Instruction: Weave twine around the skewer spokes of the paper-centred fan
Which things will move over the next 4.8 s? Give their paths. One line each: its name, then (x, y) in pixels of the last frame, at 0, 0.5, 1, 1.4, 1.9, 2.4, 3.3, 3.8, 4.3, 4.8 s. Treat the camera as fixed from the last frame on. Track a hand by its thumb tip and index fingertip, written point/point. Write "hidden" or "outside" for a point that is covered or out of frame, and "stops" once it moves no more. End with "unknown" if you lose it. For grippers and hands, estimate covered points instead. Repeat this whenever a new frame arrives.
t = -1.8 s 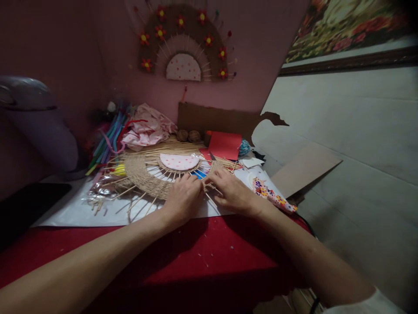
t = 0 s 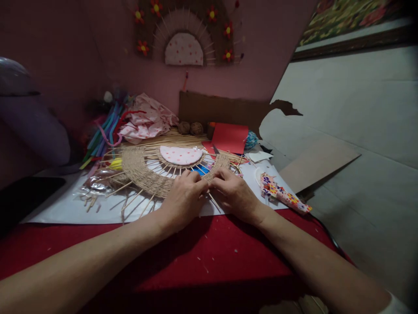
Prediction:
left hand: (202, 192)/(205, 193) (202, 190)/(204, 191) (205, 188)/(206, 189) (206, 188)/(204, 193) (208, 185)/(205, 190) (208, 184)/(205, 191) (202, 182)/(202, 187) stops
right hand: (211, 188)/(210, 190) (212, 187)/(211, 191) (213, 186)/(209, 186) (214, 183)/(211, 188) (216, 184)/(212, 188) (220, 184)/(211, 185) (220, 186)/(214, 189) (220, 179)/(221, 179) (220, 182)/(220, 184) (231, 186)/(214, 185)

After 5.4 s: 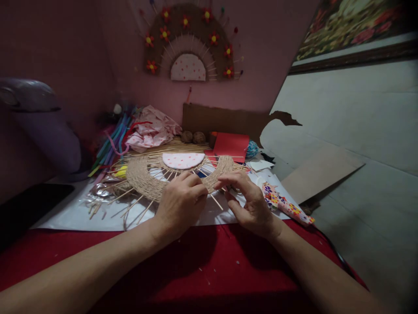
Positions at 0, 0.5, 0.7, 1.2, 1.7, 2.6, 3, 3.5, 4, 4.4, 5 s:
left hand: (205, 192)/(205, 198) (207, 192)/(208, 198) (207, 193)/(207, 199) (205, 187)/(205, 193) (209, 189)/(207, 195) (212, 190)/(205, 193) (213, 191)/(207, 193) (213, 192)/(205, 192) (212, 192)/(206, 196) (215, 192)/(208, 196) (216, 201)/(208, 198)
right hand: (231, 198)/(217, 181) (232, 199)/(214, 179) (233, 197)/(217, 175) (219, 205)/(214, 186) (219, 202)/(217, 186) (219, 203)/(216, 189) stops

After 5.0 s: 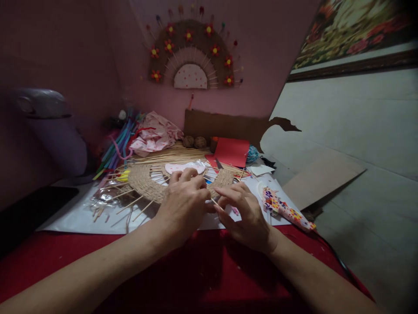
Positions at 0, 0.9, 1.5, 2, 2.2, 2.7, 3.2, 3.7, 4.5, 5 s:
left hand: (217, 205)/(209, 202) (207, 193)/(212, 191) (201, 173)/(200, 186) (193, 199)/(197, 201) (192, 205)/(195, 208) (196, 206)/(195, 211) (195, 208)/(195, 212) (198, 181)/(196, 190) (215, 196)/(209, 198) (206, 191)/(207, 198)
right hand: (220, 207)/(215, 192) (221, 208)/(215, 190) (219, 205)/(213, 189) (221, 210)/(207, 192) (219, 211)/(204, 193) (218, 213)/(202, 195) (219, 215)/(200, 197) (236, 191)/(239, 186) (224, 207)/(213, 196) (220, 203)/(211, 192)

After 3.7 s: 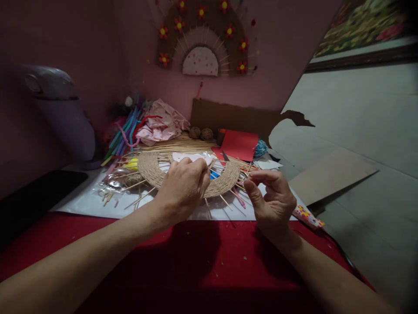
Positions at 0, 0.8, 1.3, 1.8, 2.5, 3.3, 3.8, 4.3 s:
left hand: (207, 171)/(205, 180) (225, 186)/(218, 189) (215, 182)/(216, 188) (199, 153)/(197, 173) (202, 173)/(207, 177) (207, 158)/(207, 166) (216, 169)/(210, 174) (198, 153)/(194, 171)
right hand: (247, 183)/(251, 178) (234, 198)/(223, 186) (230, 194)/(221, 183) (203, 171)/(196, 162) (213, 168)/(212, 175) (208, 169)/(209, 175) (212, 174)/(211, 179) (203, 179)/(205, 182)

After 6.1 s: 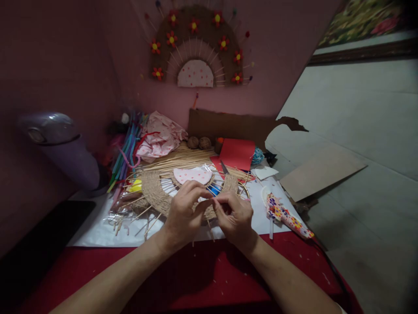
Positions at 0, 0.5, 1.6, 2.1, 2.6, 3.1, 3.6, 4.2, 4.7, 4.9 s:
left hand: (211, 199)/(215, 201) (210, 202)/(214, 207) (182, 175)/(185, 174) (191, 177)/(191, 194) (214, 202)/(206, 206) (209, 190)/(207, 198) (209, 196)/(211, 195) (195, 185)/(197, 190) (200, 190)/(203, 194) (200, 191)/(202, 196)
right hand: (215, 201)/(214, 205) (213, 205)/(214, 209) (217, 197)/(215, 199) (215, 198)/(216, 201) (216, 204)/(213, 203) (218, 203)/(217, 212) (223, 190)/(212, 192) (222, 195)/(206, 192) stops

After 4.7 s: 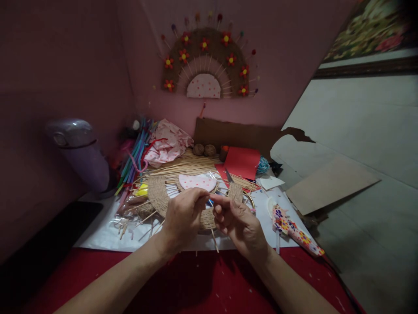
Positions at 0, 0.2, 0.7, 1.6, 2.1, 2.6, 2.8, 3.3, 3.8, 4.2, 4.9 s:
twine-woven skewer fan with paper centre: (195, 199) (195, 199) (195, 199) (195, 199) (195, 199) (195, 205) (195, 205) (196, 205) (196, 204) (201, 207) (254, 211)
loose strand of jute twine: (152, 232) (152, 232) (152, 232) (152, 232) (152, 232) (153, 250) (155, 251) (162, 251) (165, 247) (165, 242) (165, 231)
left hand: (207, 197)/(209, 201) (207, 198)/(208, 203) (222, 225)/(214, 245) (223, 218)/(220, 231) (225, 214)/(219, 232) (153, 217)/(154, 223) (153, 225)/(156, 221) (167, 225)/(158, 223) (168, 225)/(159, 221) (161, 241)/(156, 230) (87, 205)/(109, 212)
right hand: (231, 199)/(214, 196) (229, 201)/(214, 198) (226, 197)/(230, 204) (227, 198)/(222, 214) (229, 197)/(222, 208) (218, 207)/(219, 216) (216, 207)/(217, 215) (216, 209)/(218, 218) (222, 201)/(222, 212) (221, 183)/(226, 180) (254, 179)/(246, 175)

